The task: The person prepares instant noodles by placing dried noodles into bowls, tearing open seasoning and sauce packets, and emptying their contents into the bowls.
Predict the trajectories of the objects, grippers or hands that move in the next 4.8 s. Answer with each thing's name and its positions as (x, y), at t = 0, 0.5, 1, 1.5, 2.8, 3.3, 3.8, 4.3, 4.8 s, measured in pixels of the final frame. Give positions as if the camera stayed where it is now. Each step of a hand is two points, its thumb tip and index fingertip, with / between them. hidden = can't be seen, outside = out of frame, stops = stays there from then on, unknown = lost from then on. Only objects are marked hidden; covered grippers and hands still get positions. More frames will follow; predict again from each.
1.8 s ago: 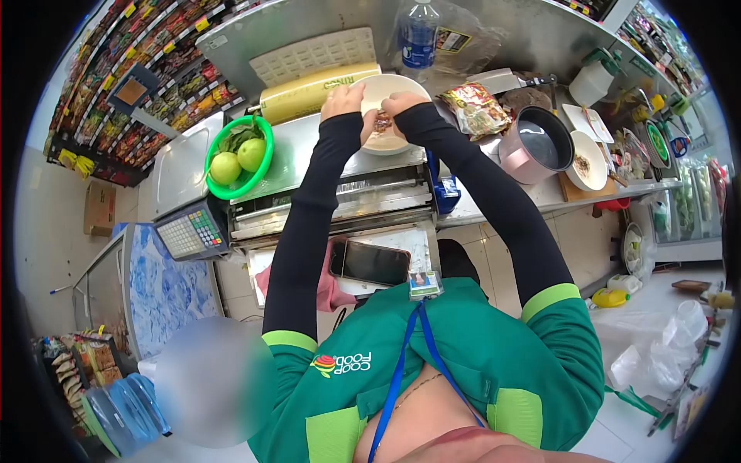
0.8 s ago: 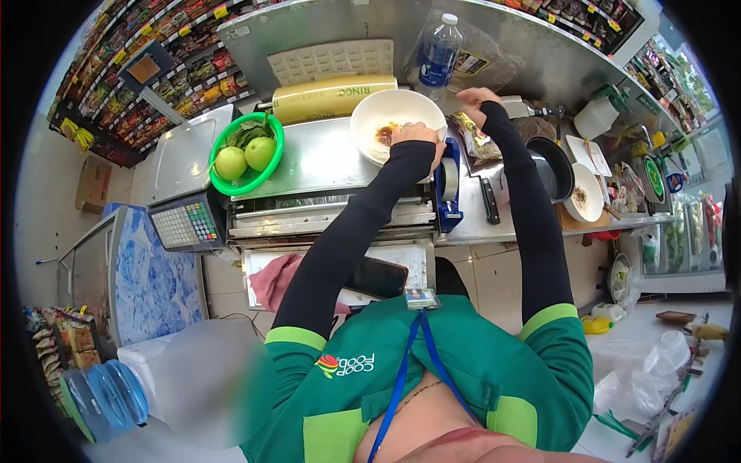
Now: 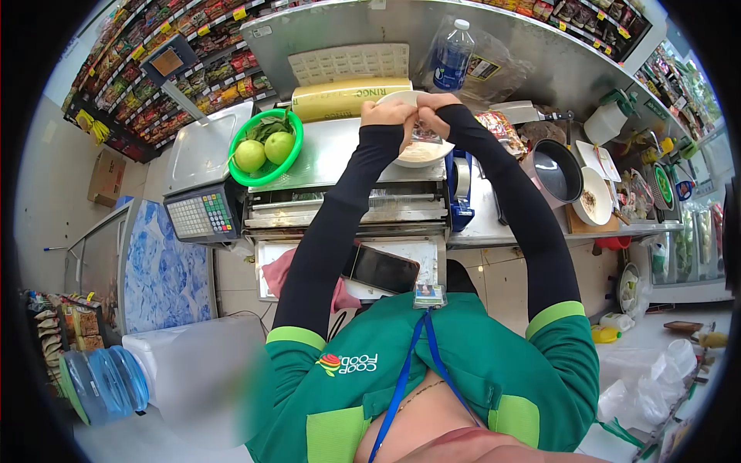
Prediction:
silver seasoning packet: (424, 130) (423, 127) (414, 131) (411, 131) (408, 126) (416, 114) (416, 114) (408, 114) (404, 117)
left hand: (415, 115)/(415, 114) (407, 120)/(404, 118) (395, 133)/(392, 133) (391, 130)/(389, 129) (394, 117)/(393, 92) (407, 121)/(408, 117) (405, 124)/(399, 120) (396, 117)/(390, 114) (396, 120)/(389, 119)
right hand: (423, 112)/(427, 113) (431, 111)/(435, 114) (431, 115)/(437, 111) (431, 113)/(435, 109) (423, 121)/(422, 116) (423, 113)/(420, 110) (427, 112)/(421, 105) (430, 123)/(427, 123) (427, 126)/(425, 125)

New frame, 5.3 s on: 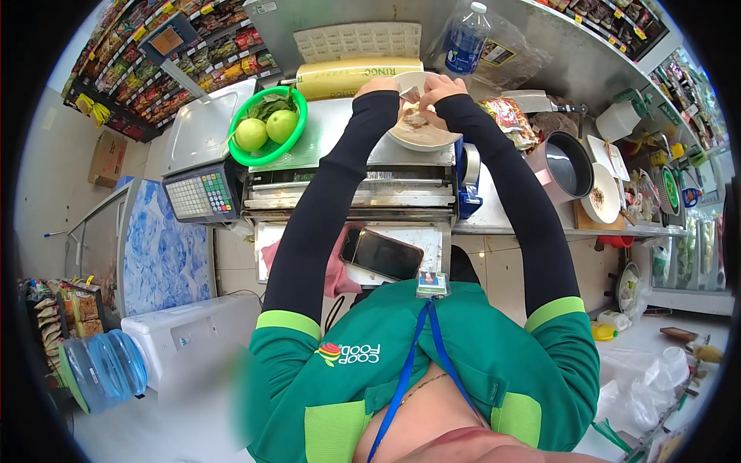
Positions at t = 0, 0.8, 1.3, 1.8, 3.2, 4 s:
left hand: (399, 100)/(391, 99) (397, 103)/(390, 99) (400, 104)/(392, 101) (399, 107)/(390, 101) (412, 101)/(403, 100) (415, 107)/(406, 108)
right hand: (430, 113)/(428, 114) (435, 118)/(430, 118) (433, 120)/(431, 122) (434, 123)/(433, 123) (541, 415)/(527, 436) (544, 434)/(563, 432)

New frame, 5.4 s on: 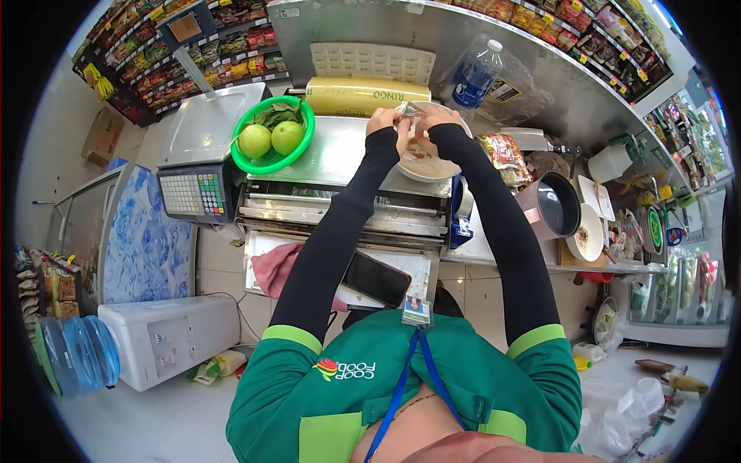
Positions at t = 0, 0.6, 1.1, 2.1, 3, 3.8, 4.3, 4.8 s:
silver seasoning packet: (411, 110) (413, 112) (414, 113) (416, 114) (419, 116) (573, 190) (623, 305) (634, 280)
left hand: (408, 119)/(403, 121) (410, 120)/(405, 124) (411, 121)/(405, 123) (412, 122)/(405, 122) (414, 128)/(405, 127) (567, 200)/(562, 199) (620, 310)/(618, 307) (631, 282)/(630, 280)
right hand: (424, 143)/(421, 142) (438, 150)/(433, 150) (441, 153)/(435, 153) (438, 158)/(438, 158) (511, 263)/(506, 252) (638, 424)/(628, 438) (659, 382)/(666, 363) (686, 335)/(685, 337)

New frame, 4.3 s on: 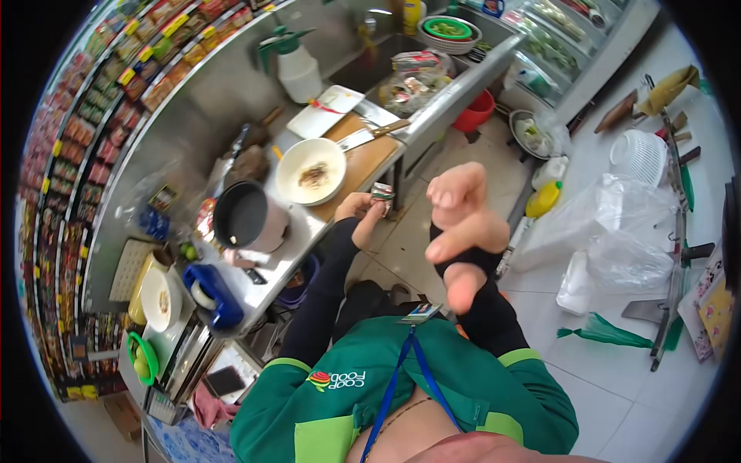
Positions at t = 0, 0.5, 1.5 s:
silver seasoning packet: (381, 192) (427, 116) (411, 77)
left hand: (381, 203)/(379, 203) (422, 123)/(421, 123) (426, 85)/(423, 80)
right hand: (443, 320)/(433, 255) (491, 99)/(500, 100) (491, 30)/(480, 27)

